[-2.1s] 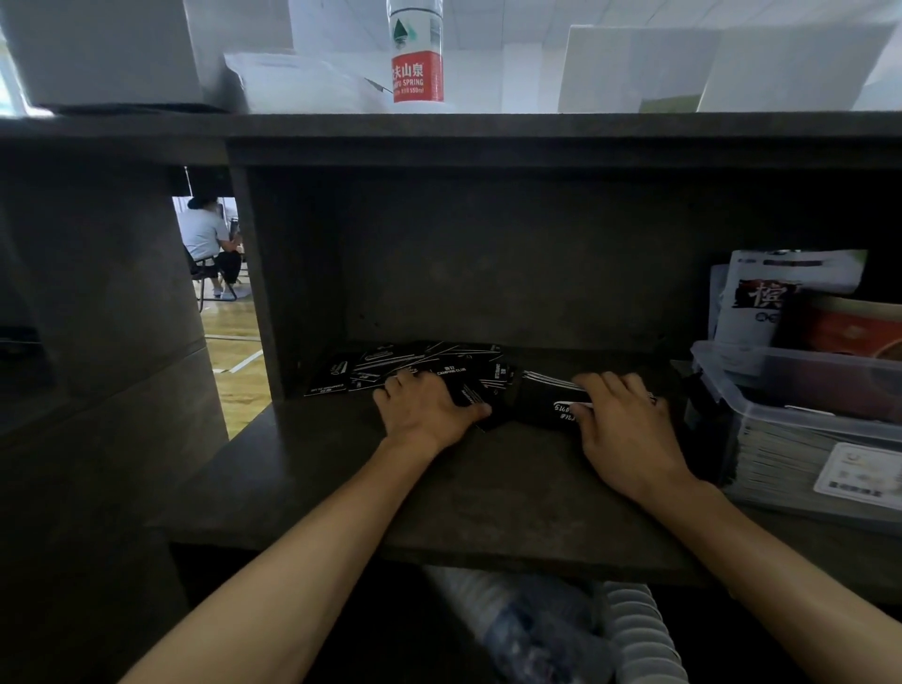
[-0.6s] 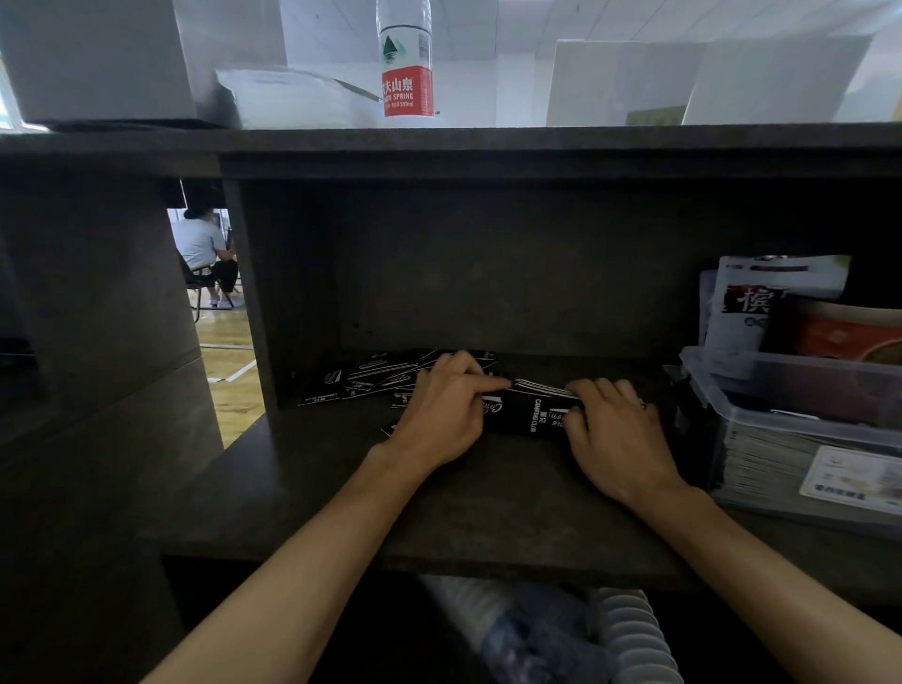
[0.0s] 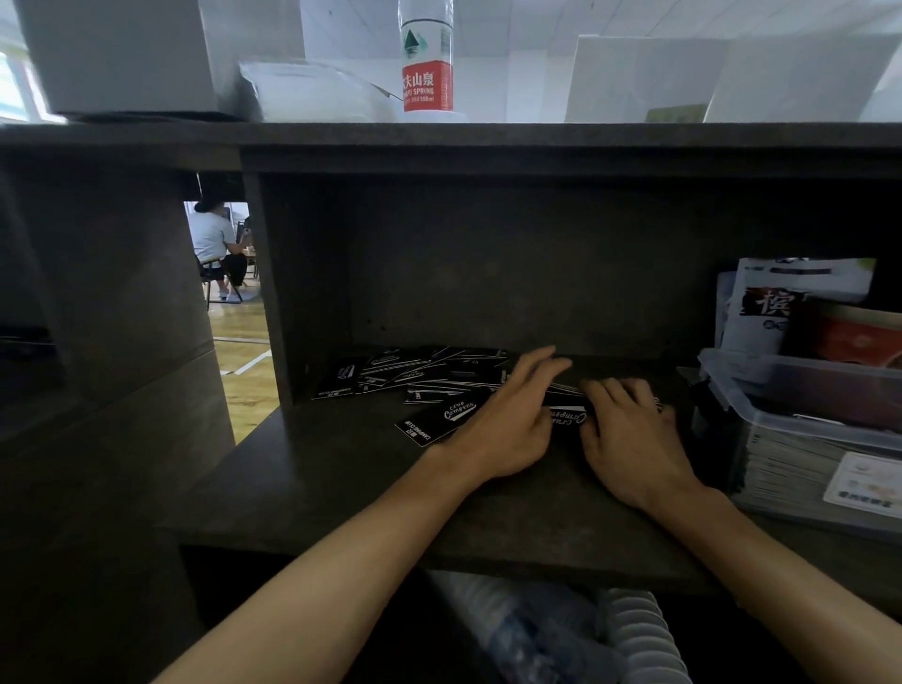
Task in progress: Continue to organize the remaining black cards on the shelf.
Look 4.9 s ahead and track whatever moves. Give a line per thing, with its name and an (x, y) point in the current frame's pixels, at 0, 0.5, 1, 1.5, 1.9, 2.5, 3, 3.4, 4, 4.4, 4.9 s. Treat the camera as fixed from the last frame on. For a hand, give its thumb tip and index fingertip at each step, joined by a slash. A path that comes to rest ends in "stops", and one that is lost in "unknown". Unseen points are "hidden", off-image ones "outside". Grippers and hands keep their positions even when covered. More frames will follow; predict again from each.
stack of black cards: (567, 406) (563, 408) (568, 406) (558, 408) (559, 405) (541, 403) (543, 403) (544, 401) (533, 403) (533, 402) (543, 400)
loose pile of black cards: (420, 375) (420, 375) (420, 375) (420, 375) (420, 375) (420, 375) (420, 375) (420, 375) (449, 368) (449, 375) (447, 380)
black card with white logo: (444, 416) (474, 403) (506, 375) (546, 408) hidden hidden hidden hidden hidden hidden hidden
black card with white logo: hidden hidden hidden hidden hidden (371, 376) (443, 361) (505, 378) hidden hidden hidden
black card with white logo: hidden hidden hidden hidden hidden hidden hidden hidden hidden (441, 386) (479, 372)
left hand: (546, 413)/(569, 359) (471, 403)/(449, 397) (491, 372)/(466, 319) (518, 400)/(503, 404) (523, 391)/(506, 409) (380, 395)/(354, 381) (431, 367)/(424, 345) (496, 386)/(462, 342) (435, 367)/(426, 372) (434, 390)/(421, 367) (458, 372)/(433, 308)
right hand: (578, 420)/(580, 383) (585, 410)/(580, 382) (585, 407)/(582, 378) (582, 406)/(581, 378) (569, 409)/(570, 378) (549, 406)/(551, 378) (550, 404)/(552, 376) (549, 393)/(554, 376) (552, 405)/(552, 374) stops

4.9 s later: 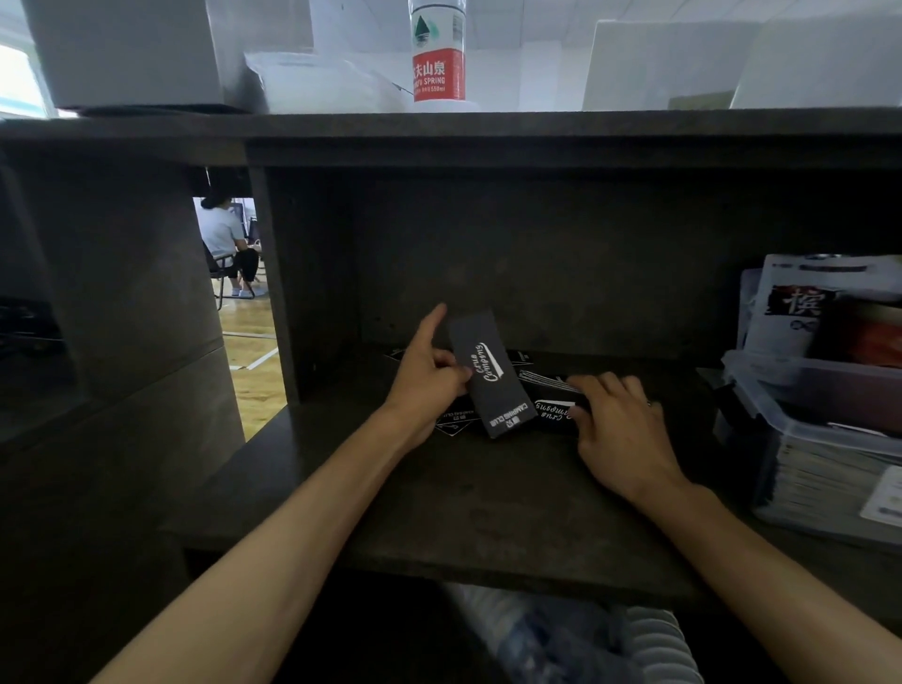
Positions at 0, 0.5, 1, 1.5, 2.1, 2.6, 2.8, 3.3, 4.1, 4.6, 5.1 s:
black card with white logo: (490, 372) (538, 401) hidden hidden hidden hidden hidden hidden hidden hidden hidden
black card with white logo: hidden hidden (452, 392) (501, 380) hidden hidden hidden hidden hidden hidden hidden
black card with white logo: hidden hidden hidden hidden hidden (442, 379) (462, 355) (526, 397) hidden hidden hidden
black card with white logo: hidden hidden hidden hidden hidden hidden hidden hidden hidden (463, 394) (470, 362)
left hand: (469, 372)/(443, 307) (518, 393)/(507, 392) (451, 397)/(428, 378) (491, 382)/(457, 327) (463, 374)/(456, 380) (418, 370)/(424, 366) (443, 350)/(425, 318) (510, 402)/(490, 374) (462, 399)/(443, 374) (471, 416)/(459, 380) (452, 363)/(446, 305)

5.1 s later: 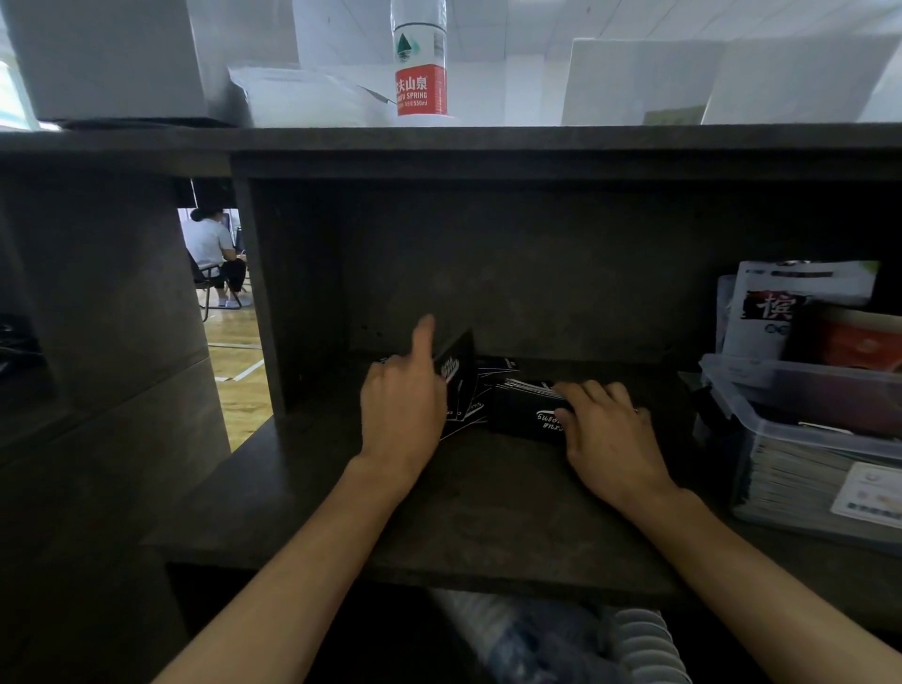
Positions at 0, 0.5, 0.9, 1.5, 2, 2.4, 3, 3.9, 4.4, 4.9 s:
black card with white logo: (455, 369) (466, 353) (521, 395) hidden hidden hidden hidden hidden hidden hidden
black card with white logo: hidden hidden hidden hidden (451, 345) (436, 326) (466, 346) hidden hidden hidden
left hand: (438, 371)/(430, 314) (459, 378)/(389, 298) (500, 403)/(477, 368) (469, 402)/(441, 387) (431, 378)/(413, 302) (408, 375)/(408, 335) (463, 371)/(428, 305) (525, 439)/(533, 372) (526, 428)/(527, 365) (523, 425)/(530, 362)

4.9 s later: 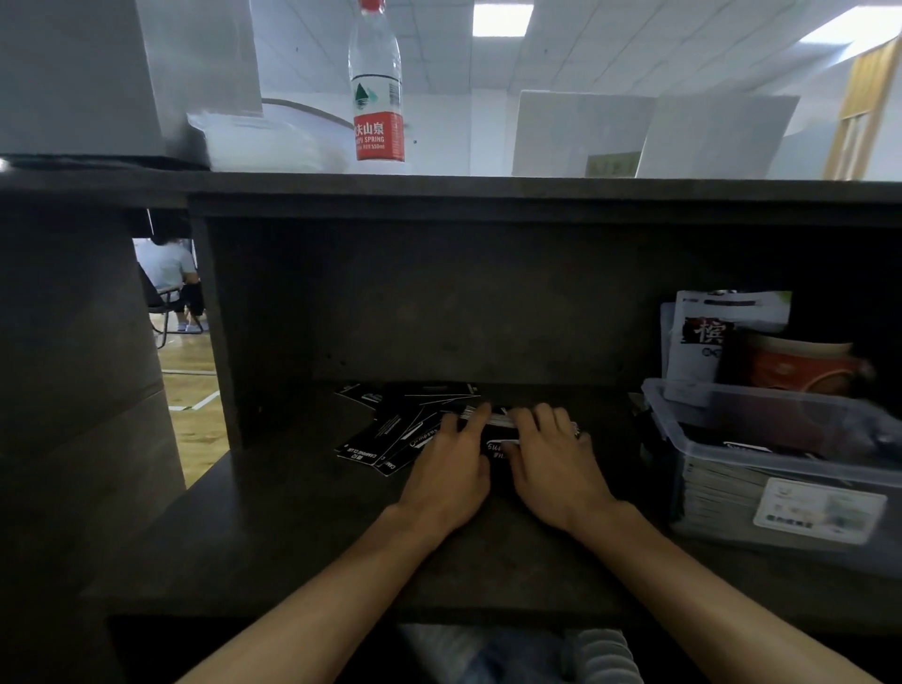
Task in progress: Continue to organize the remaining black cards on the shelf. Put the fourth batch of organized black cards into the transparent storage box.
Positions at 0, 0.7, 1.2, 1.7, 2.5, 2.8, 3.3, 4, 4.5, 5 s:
stack of black cards: (503, 436) (633, 321) (764, 430) (757, 442) (748, 443) stops
stack of black cards: hidden hidden hidden hidden hidden hidden (448, 382) (492, 433) (501, 428) (487, 429)
black card with white logo: hidden hidden hidden hidden hidden hidden hidden (403, 432) (441, 404) (484, 429)
left hand: (480, 452)/(486, 391) (471, 450)/(475, 396) (477, 459)/(483, 413) (480, 462)/(482, 419) (409, 426)/(399, 419) (396, 444)/(391, 428) (435, 409)/(398, 324) (404, 432)/(386, 407) (427, 414)/(395, 350) (417, 441)/(403, 417)
right hand: (499, 442)/(508, 407) (632, 319)/(628, 296) (733, 418)/(717, 419) (704, 424)/(702, 437) (560, 365)/(559, 372) (490, 441)/(492, 442) (497, 417)/(491, 415) (514, 425)/(523, 408) (518, 435)/(513, 408) (505, 426)/(506, 408)

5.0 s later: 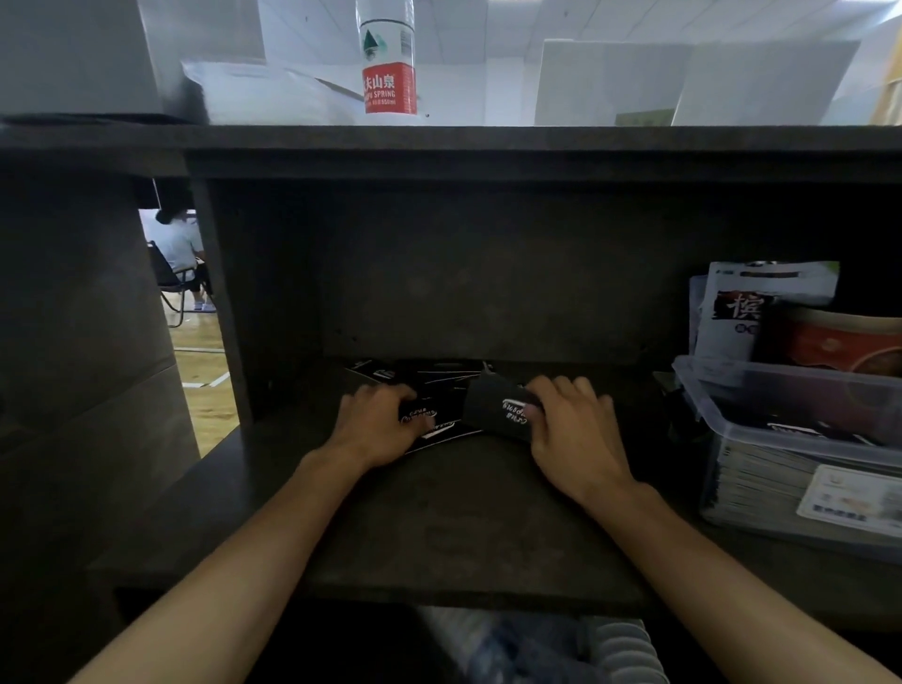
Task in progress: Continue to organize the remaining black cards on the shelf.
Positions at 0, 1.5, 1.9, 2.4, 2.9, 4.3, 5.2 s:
stack of black cards: (505, 406) (520, 408) (521, 412) (528, 406) stops
loose pile of black cards: (437, 395) (437, 395) (444, 392) (450, 389) (454, 387) (370, 454) (370, 454)
black card with white logo: hidden (441, 400) (467, 386) (480, 395) hidden hidden hidden
black card with white logo: hidden hidden hidden hidden hidden (394, 406) (472, 404)
left hand: (430, 417)/(416, 393) (422, 391)/(423, 380) (458, 399)/(414, 320) (472, 398)/(440, 357) (477, 382)/(454, 356) (376, 413)/(372, 388) (442, 395)/(468, 393)
right hand: (524, 403)/(525, 385) (540, 419)/(540, 387) (537, 412)/(535, 388) (507, 417)/(527, 388) (545, 414)/(552, 381) (546, 414)/(550, 390) (544, 397)/(548, 393)

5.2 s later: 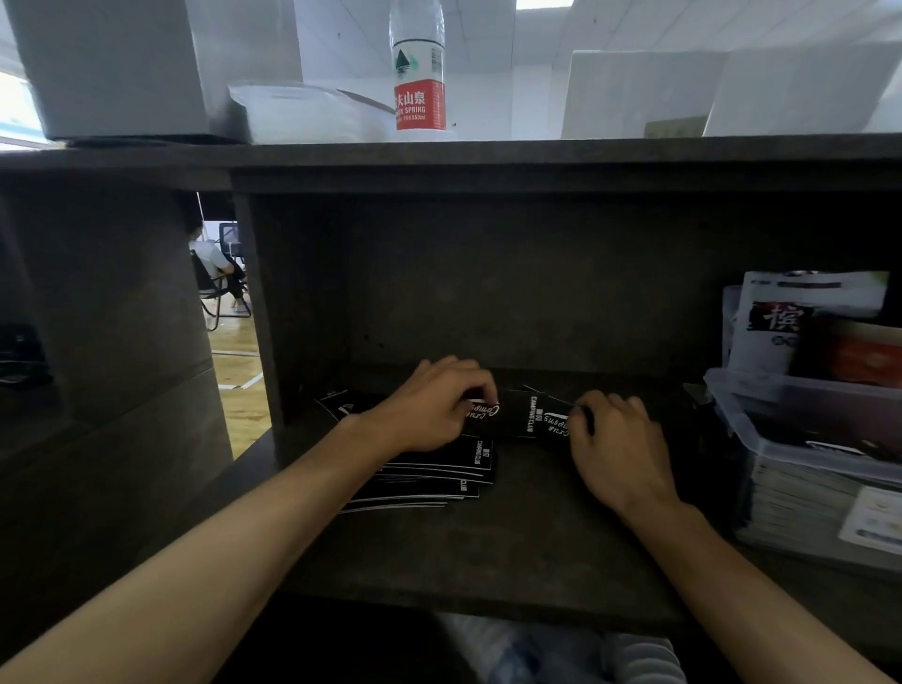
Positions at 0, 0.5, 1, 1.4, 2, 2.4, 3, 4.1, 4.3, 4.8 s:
black card with white logo: (496, 413) (552, 422) hidden hidden hidden hidden hidden hidden hidden hidden
black card with white logo: hidden hidden (452, 425) (449, 421) (447, 420) (429, 417) (528, 416) hidden hidden hidden
black card with white logo: hidden hidden hidden hidden hidden (462, 494) (462, 494) (463, 493) (479, 454) (541, 421)
left hand: (466, 403)/(492, 402) (533, 418)/(559, 371) (451, 426)/(441, 405) (453, 431)/(431, 406) (458, 431)/(425, 418) (415, 427)/(403, 405) (515, 397)/(524, 364) (447, 512)/(469, 469) (464, 448)/(477, 449) (539, 416)/(548, 367)
right hand: (569, 408)/(574, 404) (563, 419)/(566, 400) (562, 425)/(562, 398) (560, 421)/(564, 399) (561, 421)/(564, 399) (562, 419)/(566, 396) (555, 415)/(563, 399) (556, 424)/(555, 395) stops

